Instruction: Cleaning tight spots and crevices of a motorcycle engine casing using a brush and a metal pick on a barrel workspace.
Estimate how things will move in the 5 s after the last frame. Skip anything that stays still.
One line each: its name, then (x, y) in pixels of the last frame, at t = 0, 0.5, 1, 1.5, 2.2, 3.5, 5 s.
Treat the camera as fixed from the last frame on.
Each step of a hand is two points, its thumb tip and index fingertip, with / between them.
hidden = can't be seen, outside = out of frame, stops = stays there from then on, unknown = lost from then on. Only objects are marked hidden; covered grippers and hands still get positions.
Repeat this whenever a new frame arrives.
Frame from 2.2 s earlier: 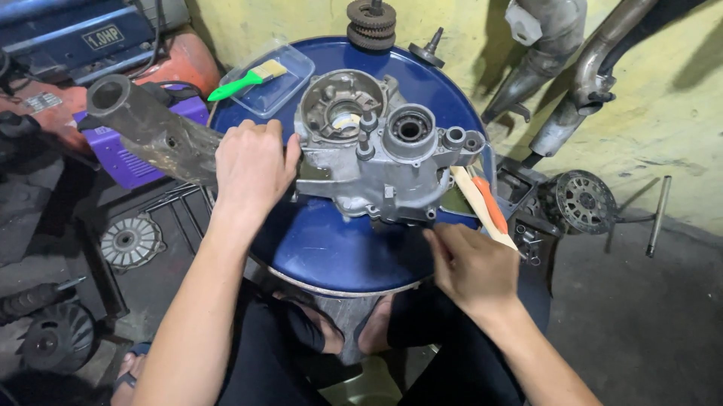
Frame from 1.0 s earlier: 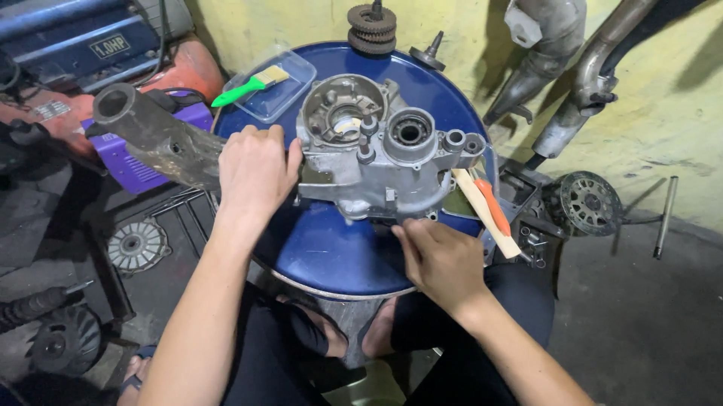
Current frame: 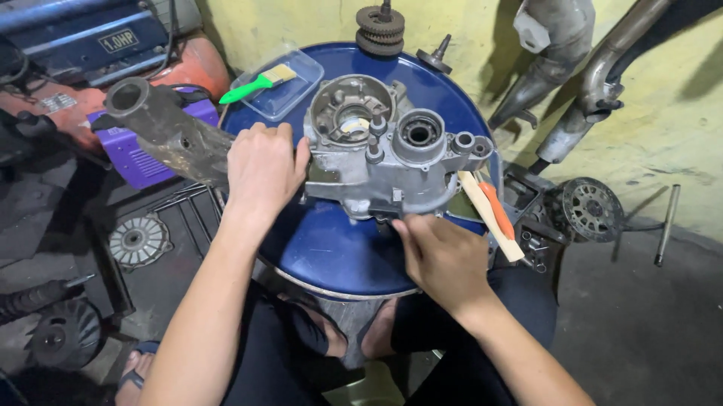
black-handled wire brush: (391, 218) (423, 216) (379, 214) (412, 221) (381, 202) (433, 203) (383, 192)
right hand: (399, 224)/(404, 228) (432, 228)/(438, 233) (390, 220)/(397, 226) (426, 232)/(432, 235) (385, 212)/(406, 229) (442, 193)/(471, 223) (395, 186)/(419, 210)

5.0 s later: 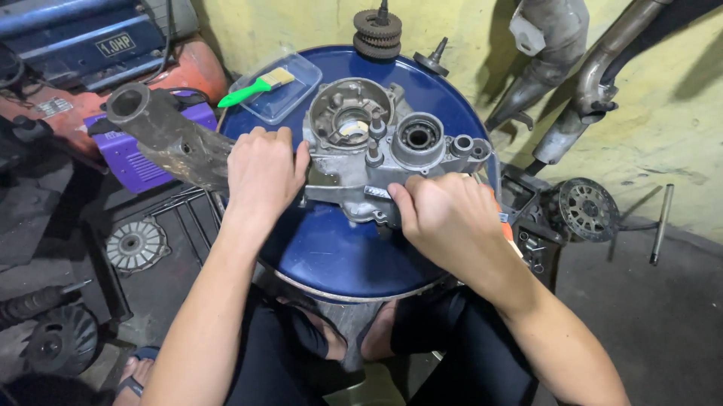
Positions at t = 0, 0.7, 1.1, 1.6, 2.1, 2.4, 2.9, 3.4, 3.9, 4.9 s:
black-handled wire brush: (384, 194) (436, 200) (389, 198) (432, 202) (386, 197) (401, 199) (404, 207) (417, 203) (401, 198) (414, 214)
right hand: (396, 188)/(419, 211) (451, 192)/(472, 222) (404, 191)/(427, 215) (446, 191)/(469, 222) (399, 189)/(423, 214) (412, 193)/(437, 217) (412, 202)/(441, 225) (430, 202)/(455, 224) (413, 195)/(440, 220) (423, 225)/(420, 219)

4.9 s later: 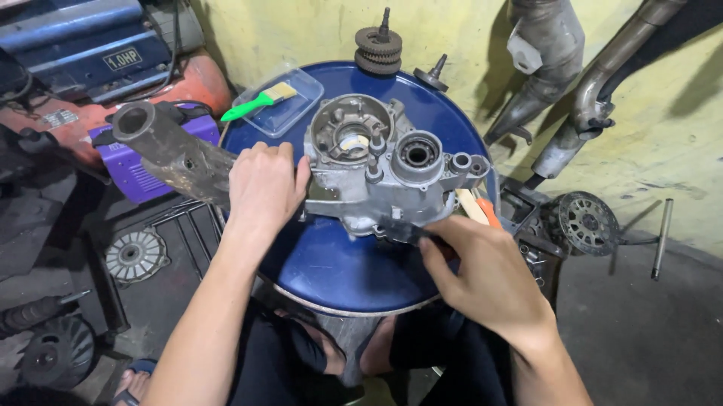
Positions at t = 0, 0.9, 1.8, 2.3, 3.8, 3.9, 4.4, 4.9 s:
black-handled wire brush: (413, 232) (437, 222) (418, 218) (409, 207) (425, 207) (411, 207) (421, 207) (423, 208)
right hand: (422, 243)/(419, 237) (458, 238)/(453, 221) (431, 220)/(439, 227) (425, 215)/(421, 209) (436, 214)/(442, 207) (423, 211)/(433, 213) (435, 216)/(440, 213) (439, 219)/(445, 209)

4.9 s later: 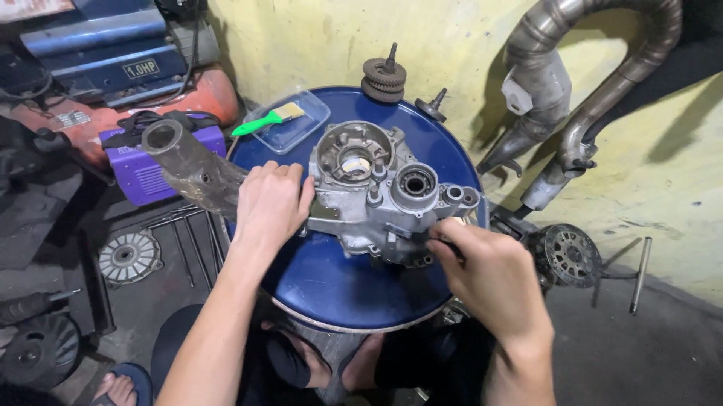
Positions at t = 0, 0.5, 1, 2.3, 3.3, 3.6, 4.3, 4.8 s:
black-handled wire brush: (419, 236) (383, 237) (427, 240) (461, 245) (414, 236) (422, 253) (428, 230) (544, 220)
right hand: (433, 247)/(438, 239) (395, 244)/(395, 244) (438, 246)/(444, 242) (470, 251)/(462, 242) (433, 262)/(427, 240) (433, 286)/(436, 257) (450, 292)/(418, 202) (527, 208)/(521, 195)

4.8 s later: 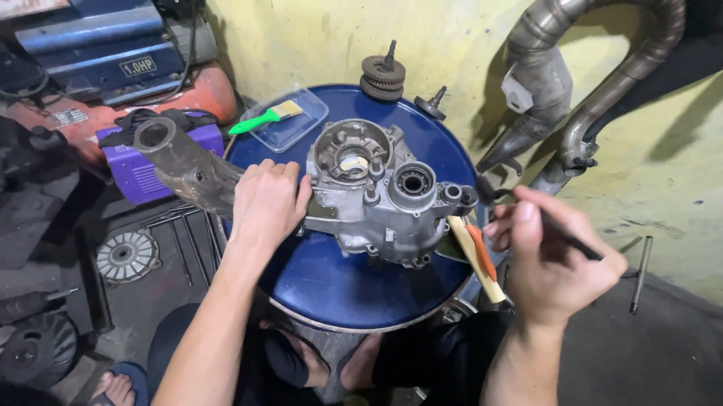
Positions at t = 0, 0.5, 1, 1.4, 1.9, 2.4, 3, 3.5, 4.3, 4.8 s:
black-handled wire brush: (543, 220) (457, 222) (439, 244) (435, 211) (433, 219) (437, 207) (437, 202) (436, 217) (434, 217) (437, 211)
right hand: (526, 207)/(520, 194) (450, 220)/(452, 201) (432, 269)/(437, 245) (431, 245)/(434, 216) (427, 249)/(430, 224) (441, 249)/(437, 218) (434, 239)/(433, 212) (430, 245)/(433, 224) (428, 245)/(429, 225) (436, 246)/(435, 219)

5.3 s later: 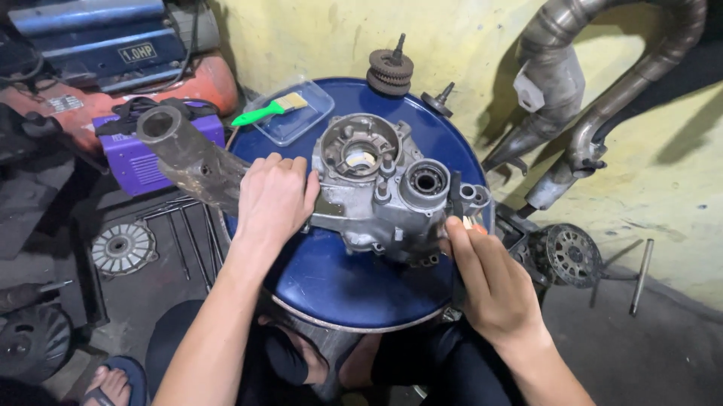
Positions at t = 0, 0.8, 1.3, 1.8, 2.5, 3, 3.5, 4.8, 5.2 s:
black-handled wire brush: (455, 211) (467, 230) (531, 214) (492, 156) (470, 125) (442, 136) (433, 124) (433, 102) (411, 124)
right hand: (444, 242)/(453, 221) (459, 233)/(461, 209) (510, 204)/(505, 197) (511, 135)/(489, 140) (491, 90)/(475, 106) (453, 104)/(449, 121) (422, 98)/(422, 118) (421, 78)/(431, 97) (405, 99)/(404, 119)

